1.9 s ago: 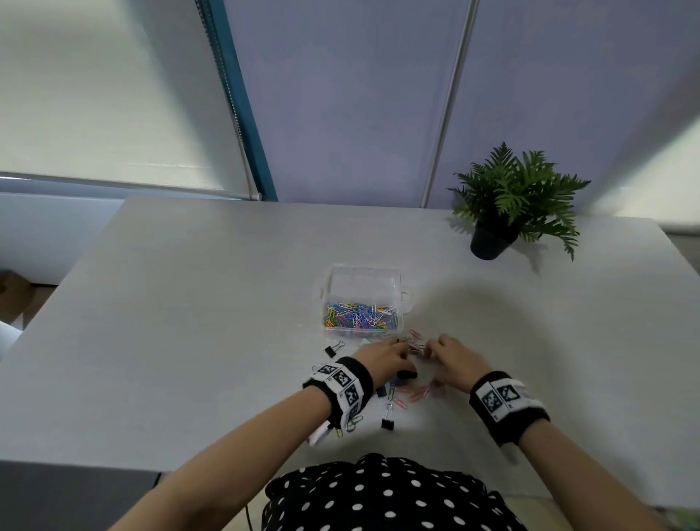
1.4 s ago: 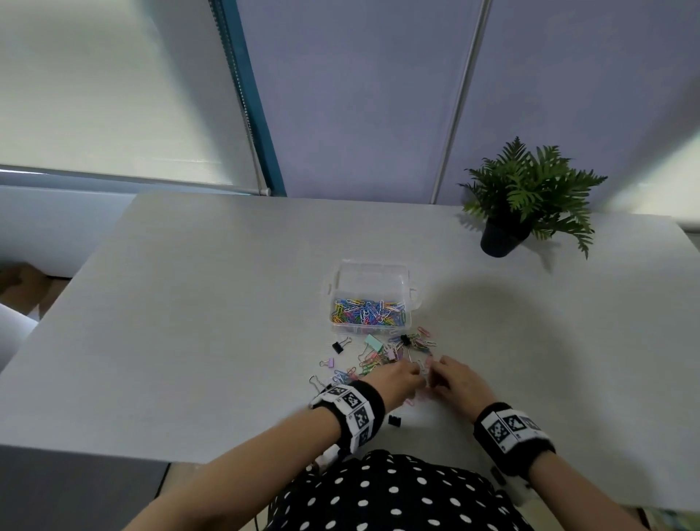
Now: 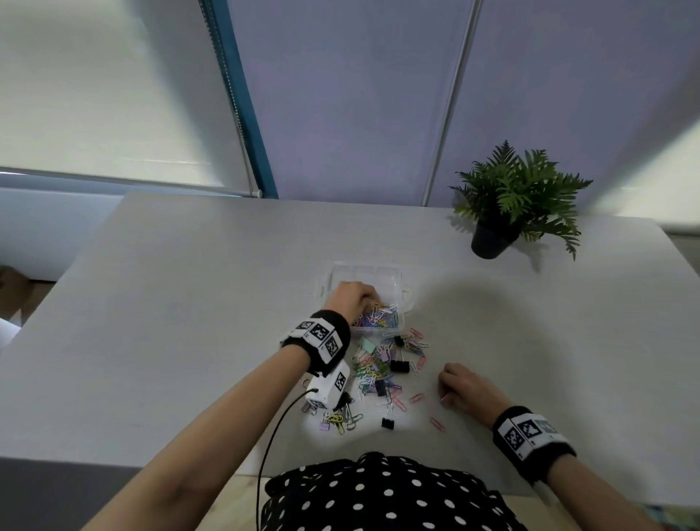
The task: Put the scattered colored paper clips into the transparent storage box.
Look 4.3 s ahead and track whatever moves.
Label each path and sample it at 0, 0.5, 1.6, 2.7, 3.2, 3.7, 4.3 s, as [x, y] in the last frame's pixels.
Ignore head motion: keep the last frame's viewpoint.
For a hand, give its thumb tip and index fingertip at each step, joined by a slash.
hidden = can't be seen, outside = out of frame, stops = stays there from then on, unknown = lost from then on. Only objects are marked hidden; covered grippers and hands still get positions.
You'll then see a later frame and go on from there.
left hand: [360, 298]/[374, 301] [402, 397]/[402, 378] [398, 393]/[402, 382] [335, 429]/[337, 419] [316, 356]/[320, 357] [323, 332]/[328, 332] [334, 300]/[348, 303]
right hand: [443, 397]/[444, 393] [418, 402]/[418, 395] [422, 416]/[426, 413] [364, 412]/[353, 397] [383, 384]/[374, 378] [394, 374]/[386, 371] [387, 390]/[377, 388]

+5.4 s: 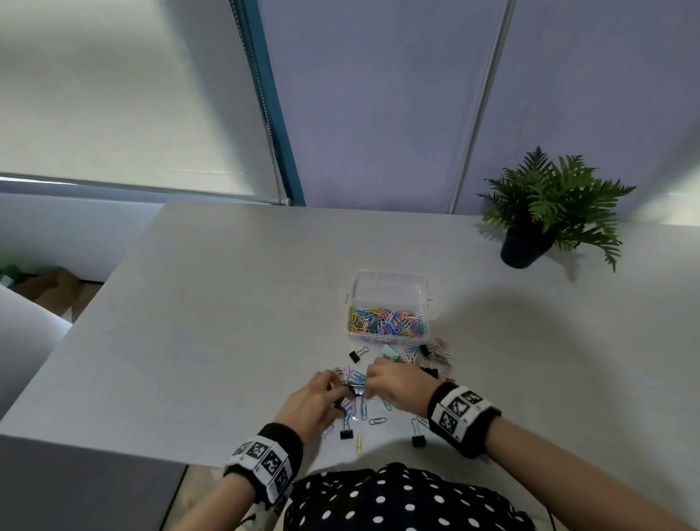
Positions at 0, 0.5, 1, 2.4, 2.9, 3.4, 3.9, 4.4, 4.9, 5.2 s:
shiny metallic binder clip: [357, 390] [372, 391] [394, 398] stops
left hand: [345, 406]/[353, 389] [321, 391]/[334, 378] [348, 383]/[360, 358] [350, 339]/[354, 340] [340, 311]/[357, 311] [349, 401]/[345, 374] [350, 396]/[351, 385] [351, 398]/[356, 399] [345, 426]/[346, 434] [360, 460]/[362, 467]
right hand: [371, 386]/[366, 389] [371, 391]/[360, 371] [388, 383]/[379, 375] [380, 386]/[373, 384] [412, 323]/[406, 319] [375, 429]/[374, 401] [378, 402]/[361, 383] [377, 434]/[373, 427] [369, 416]/[370, 413] [374, 434]/[369, 427]

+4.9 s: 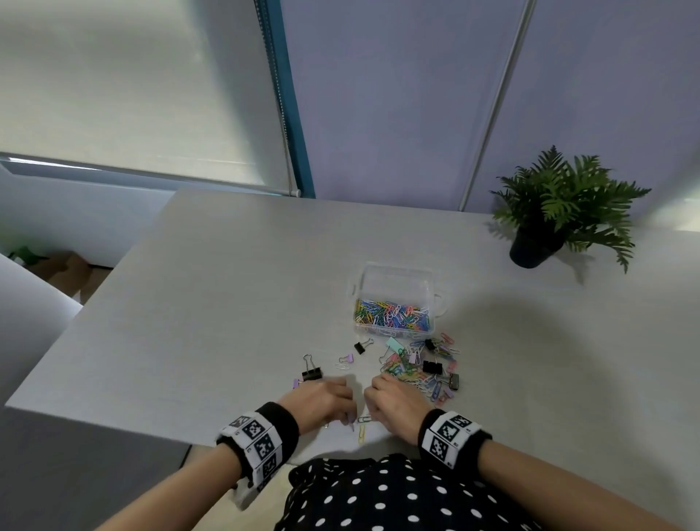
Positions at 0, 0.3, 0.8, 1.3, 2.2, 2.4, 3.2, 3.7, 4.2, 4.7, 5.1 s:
yellow paper clip: [362, 431] hidden hidden hidden hidden [348, 361] hidden hidden hidden hidden hidden
left hand: [349, 414]/[349, 422] [362, 448]/[364, 455] [358, 444]/[366, 441] [364, 418]/[370, 408] [343, 361]/[349, 358] [346, 361]/[349, 359] [346, 366]/[346, 358] [385, 302]/[393, 308] [339, 337]/[350, 342] [345, 359]/[348, 358] [387, 366]/[393, 353]
right hand: [372, 406]/[373, 403] [376, 424]/[372, 417] [402, 409]/[392, 415] [411, 427]/[405, 422] [395, 424]/[396, 429] [403, 405]/[405, 406] [427, 400]/[419, 409] [423, 316]/[425, 311] [434, 360]/[432, 358] [423, 410]/[428, 407] [440, 406]/[427, 376]

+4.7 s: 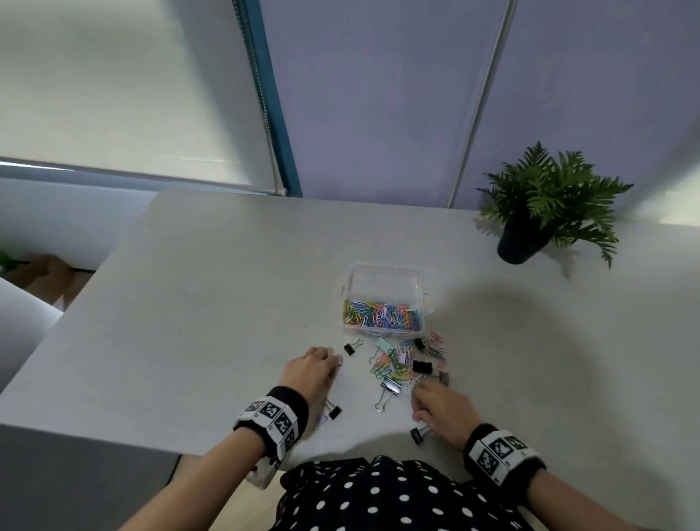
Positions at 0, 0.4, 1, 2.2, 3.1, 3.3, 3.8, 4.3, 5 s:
left hand: [335, 361]/[338, 360] [377, 367]/[383, 353] [379, 369]/[386, 363] [385, 304]/[391, 300] [372, 374]/[384, 363] [373, 371]/[375, 374] [374, 308]/[381, 307] [360, 350]/[369, 357] [358, 371]/[369, 374]
right hand: [413, 410]/[419, 408] [431, 405]/[417, 376] [431, 398]/[423, 396] [409, 304]/[402, 300] [413, 385]/[413, 378] [420, 385]/[418, 383] [420, 322]/[420, 317] [428, 347]/[422, 342] [432, 395]/[433, 385]

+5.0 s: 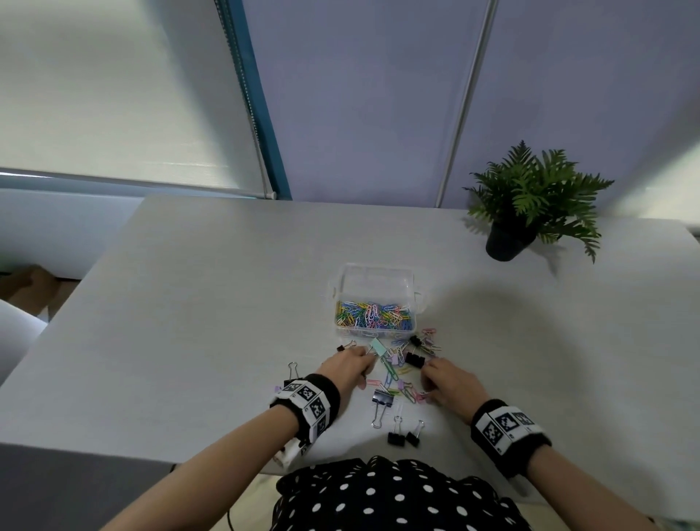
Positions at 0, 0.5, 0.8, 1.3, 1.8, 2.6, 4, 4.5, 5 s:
bunch of colored paper clips: [395, 380] [395, 380] [393, 385] [384, 383] [382, 305] hidden hidden hidden hidden
left hand: [352, 373]/[363, 375] [352, 375]/[368, 373] [370, 382]/[390, 378] [372, 381]/[376, 380] [380, 304]/[378, 304] [382, 383]/[375, 361] [372, 334]/[377, 337] [344, 296]/[355, 290] [346, 353]/[371, 352]
right hand: [426, 393]/[427, 383] [426, 393]/[424, 378] [425, 386]/[420, 371] [424, 389]/[425, 382] [405, 307]/[408, 303] [405, 397]/[417, 379] [419, 354]/[425, 351] [406, 303]/[398, 300] [426, 373]/[414, 362]

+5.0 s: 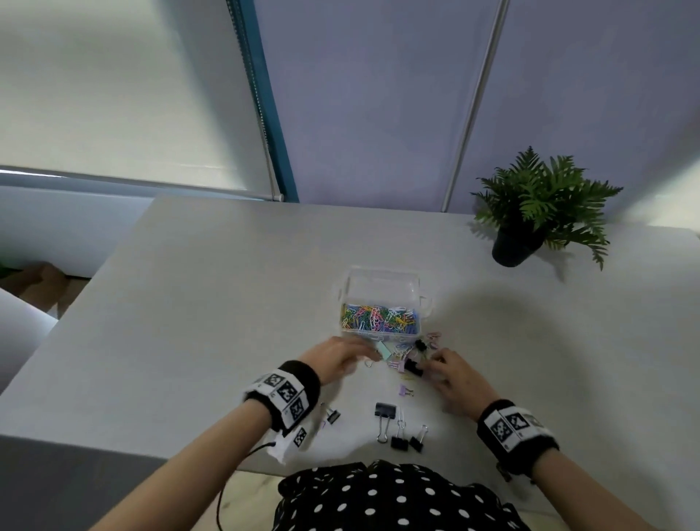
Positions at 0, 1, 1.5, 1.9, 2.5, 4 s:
mint green binder clip: [383, 350] [351, 353] stops
large black binder clip: [413, 367] [408, 396] [408, 396] [408, 396] [408, 396] hidden
left hand: [350, 356]/[375, 355] [390, 370]/[392, 345] [382, 370]/[382, 361] [376, 327]/[380, 330] [408, 383]/[420, 380] [403, 392]/[411, 389]
right hand: [430, 378]/[419, 367] [421, 367]/[415, 357] [426, 375]/[425, 370] [415, 332]/[419, 331] [430, 376]/[433, 371] [462, 390]/[453, 388]

